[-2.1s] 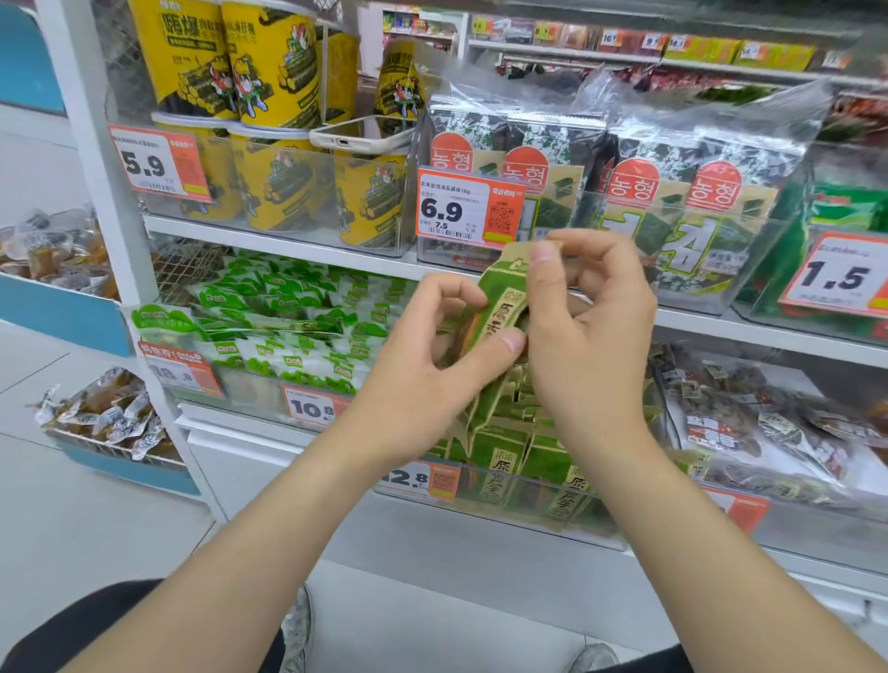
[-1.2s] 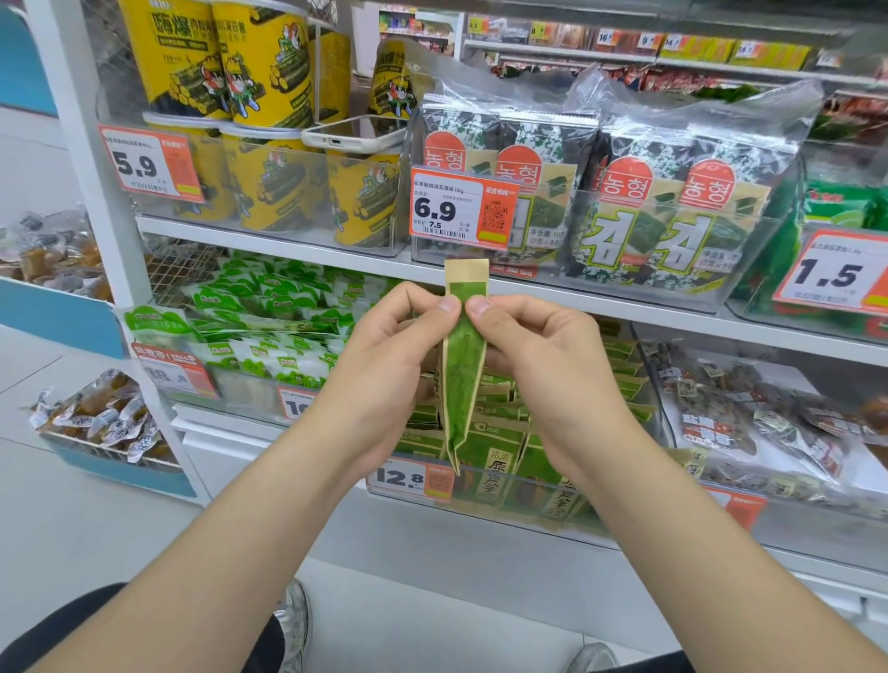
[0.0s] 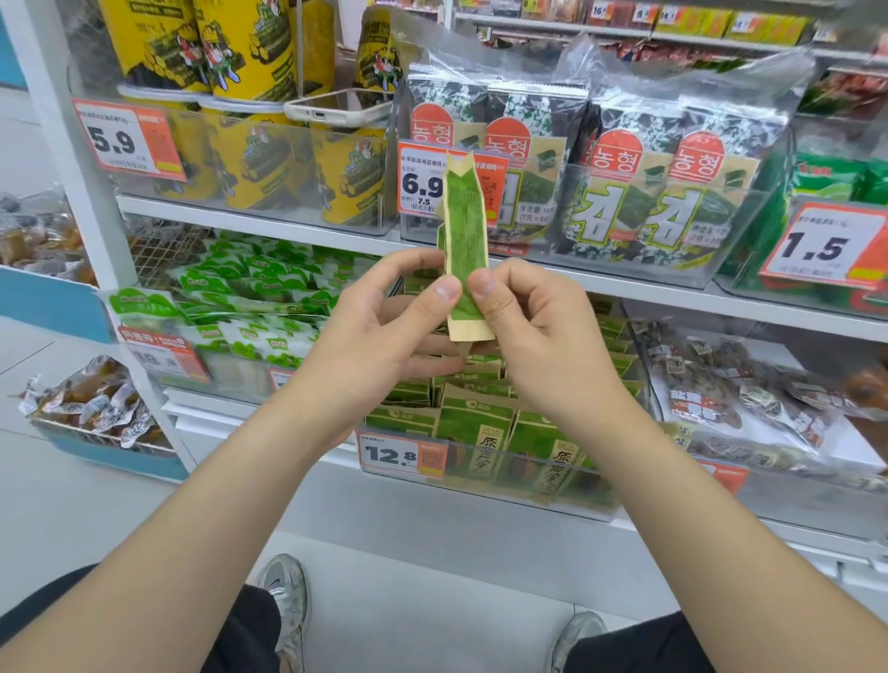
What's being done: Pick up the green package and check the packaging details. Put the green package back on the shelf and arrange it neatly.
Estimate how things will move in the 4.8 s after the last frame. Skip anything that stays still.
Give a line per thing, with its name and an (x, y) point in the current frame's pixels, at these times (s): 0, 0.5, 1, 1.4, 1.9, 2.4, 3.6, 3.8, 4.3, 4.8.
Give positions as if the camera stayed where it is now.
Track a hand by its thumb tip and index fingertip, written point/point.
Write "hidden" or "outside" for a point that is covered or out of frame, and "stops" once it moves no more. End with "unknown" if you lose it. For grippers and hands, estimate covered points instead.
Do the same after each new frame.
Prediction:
green sunflower seed packet: (465, 247) (452, 317) (429, 342) (459, 360) (456, 369) (413, 314) (467, 327) (476, 356) (469, 322) (443, 302)
left hand: (451, 288)/(450, 267) (435, 299)/(430, 304) (412, 297)/(436, 309) (427, 291)/(457, 295) (441, 307)/(451, 305) (392, 266)/(401, 268) (450, 370)/(474, 346) (435, 364)/(473, 366) (408, 317)/(429, 304) (387, 339)/(392, 344)
right hand: (479, 272)/(476, 317) (443, 355)/(444, 384) (445, 327)/(436, 345) (484, 265)/(477, 316) (470, 286)/(454, 310) (419, 361)/(445, 346) (461, 320)/(504, 236) (490, 281)/(520, 291) (492, 303)/(501, 293) (454, 299)/(465, 271)

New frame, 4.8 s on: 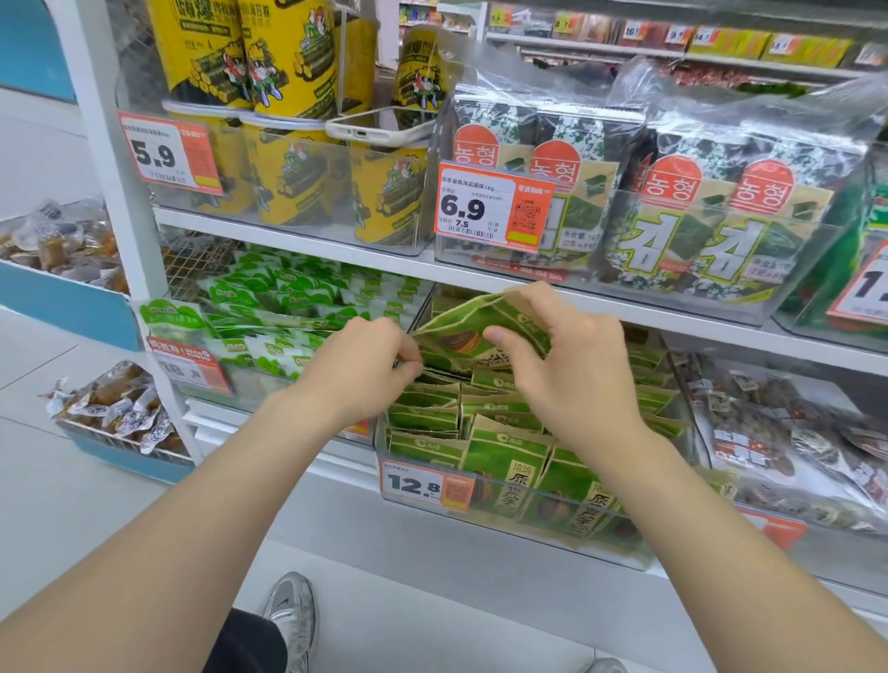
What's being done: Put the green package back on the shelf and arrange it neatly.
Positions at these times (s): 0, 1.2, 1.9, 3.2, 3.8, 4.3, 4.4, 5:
green sunflower seed packet: (479, 330) (440, 347) hidden hidden hidden hidden hidden hidden
green sunflower seed packet: hidden hidden hidden (463, 330) (498, 326) stops
left hand: (414, 362)/(419, 368) (400, 388)/(405, 407) (412, 359)/(424, 349) (413, 361)/(428, 360) (433, 397)/(429, 367) (424, 392)/(422, 368) (408, 385)/(411, 374) (412, 369)/(421, 358)
right hand: (490, 327)/(503, 298) (441, 341)/(441, 328) (464, 348)/(442, 352) (532, 327)/(488, 287) (556, 335)/(541, 308) (561, 337)/(547, 304) (560, 338)/(543, 307) (559, 336)/(544, 299)

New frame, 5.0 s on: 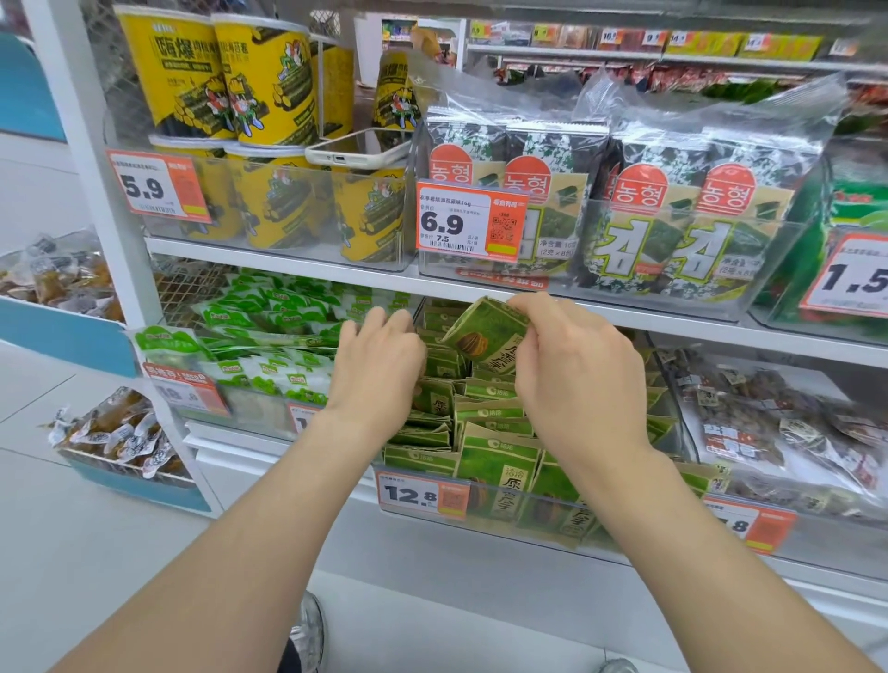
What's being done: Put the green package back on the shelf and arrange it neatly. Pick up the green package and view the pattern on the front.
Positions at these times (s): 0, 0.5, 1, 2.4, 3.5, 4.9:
green sunflower seed packet: (488, 334) (488, 337) (498, 336) (509, 363) (479, 408) (505, 392)
left hand: (404, 381)/(412, 370) (413, 380)/(433, 376) (417, 394)/(421, 378) (424, 395)/(438, 383) (505, 317)/(482, 325) (499, 328)/(507, 327)
right hand: (542, 342)/(525, 307) (546, 338)/(526, 303) (558, 336)/(540, 301) (570, 314)/(534, 277) (509, 328)/(477, 347) (516, 313)/(497, 354)

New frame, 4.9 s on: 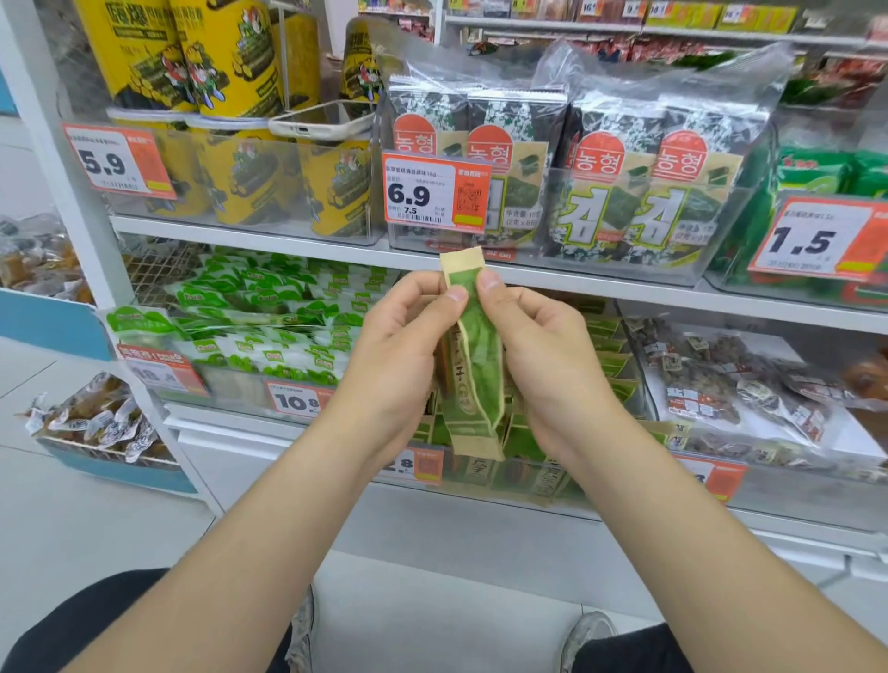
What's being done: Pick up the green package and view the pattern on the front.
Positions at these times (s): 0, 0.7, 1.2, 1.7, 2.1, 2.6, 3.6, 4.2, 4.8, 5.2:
green sunflower seed packet: (469, 357) (461, 277) (433, 314) (420, 341) (466, 354) (461, 363) (448, 275) (457, 311) (466, 330) (451, 304)
left hand: (462, 295)/(469, 294) (477, 326)/(444, 326) (419, 303)/(431, 316) (375, 293)/(408, 297) (418, 290)/(452, 292) (428, 304)/(445, 304) (445, 318)/(437, 292) (431, 329)/(462, 298) (420, 346)/(449, 316) (390, 324)/(387, 333)
right hand: (477, 279)/(463, 322) (478, 326)/(479, 352) (470, 336)/(462, 364) (455, 344)/(450, 337) (489, 297)/(492, 292) (460, 286)/(450, 300) (465, 288)/(466, 344) (452, 301)/(484, 244) (474, 302)/(478, 297) (462, 281)/(472, 279)

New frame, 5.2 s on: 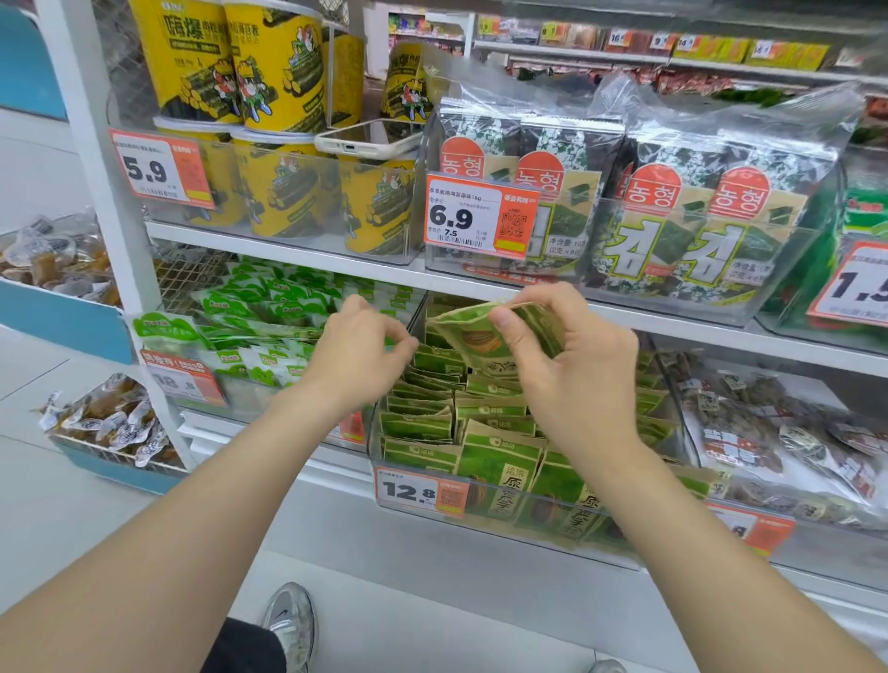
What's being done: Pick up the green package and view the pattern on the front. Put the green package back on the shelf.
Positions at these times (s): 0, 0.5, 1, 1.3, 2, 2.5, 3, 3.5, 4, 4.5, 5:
green sunflower seed packet: (493, 333) (446, 342) (445, 348) (441, 356) (431, 351) hidden hidden hidden hidden hidden hidden
green sunflower seed packet: hidden hidden hidden hidden hidden hidden hidden (473, 312) (521, 372) (514, 394) (480, 354)
left hand: (419, 346)/(416, 355) (431, 377)/(413, 365) (414, 365)/(417, 364) (424, 393)/(418, 373) (410, 354)/(423, 354) (419, 346)/(424, 340) (451, 381)/(436, 363) (390, 348)/(413, 347) (547, 353)/(509, 350) (501, 317)/(507, 330) (457, 302)/(471, 309)
right hand: (506, 310)/(516, 308) (487, 349)/(463, 318) (494, 360)/(445, 315) (484, 357)/(439, 325) (465, 350)/(447, 336) (479, 348)/(458, 323) (473, 346)/(461, 333) (518, 296)/(515, 297) (553, 277)/(547, 291) (529, 312)/(515, 328) (484, 392)/(495, 361)

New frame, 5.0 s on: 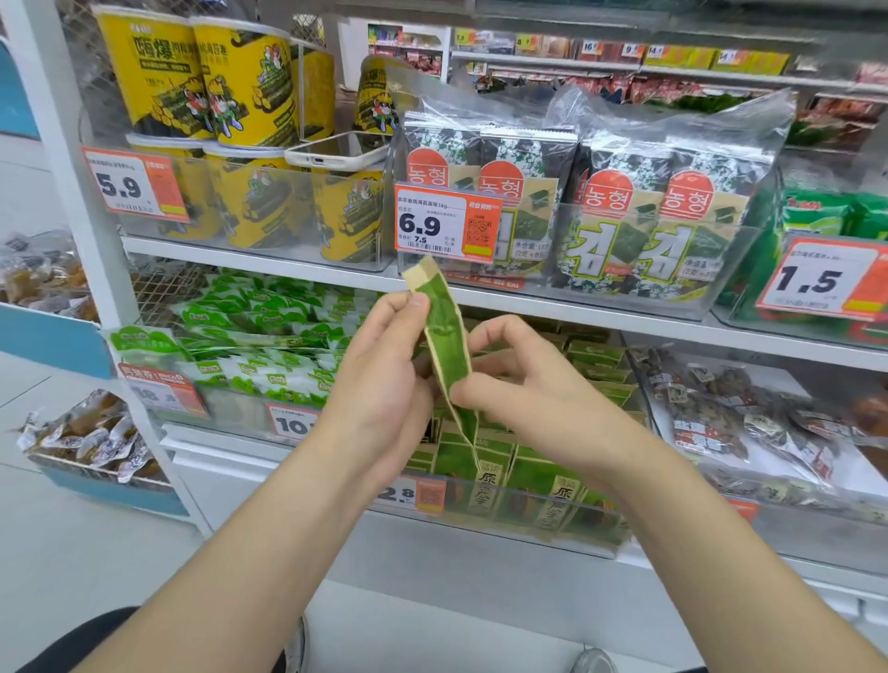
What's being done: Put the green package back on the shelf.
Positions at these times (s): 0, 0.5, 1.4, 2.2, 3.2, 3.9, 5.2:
green sunflower seed packet: (447, 354) (455, 327) (453, 377) (476, 395) (434, 325) (467, 318) (436, 388)
left hand: (424, 304)/(437, 311) (466, 331)/(454, 324) (442, 333)/(444, 324) (451, 334)/(468, 330) (409, 295)/(416, 300) (459, 350)/(448, 307) (410, 341)/(444, 342)
right hand: (452, 389)/(462, 360) (468, 333)/(480, 390) (474, 358)/(482, 336) (480, 315)/(480, 343) (452, 350)/(474, 363) (487, 319)/(487, 358) (467, 355)/(447, 367)

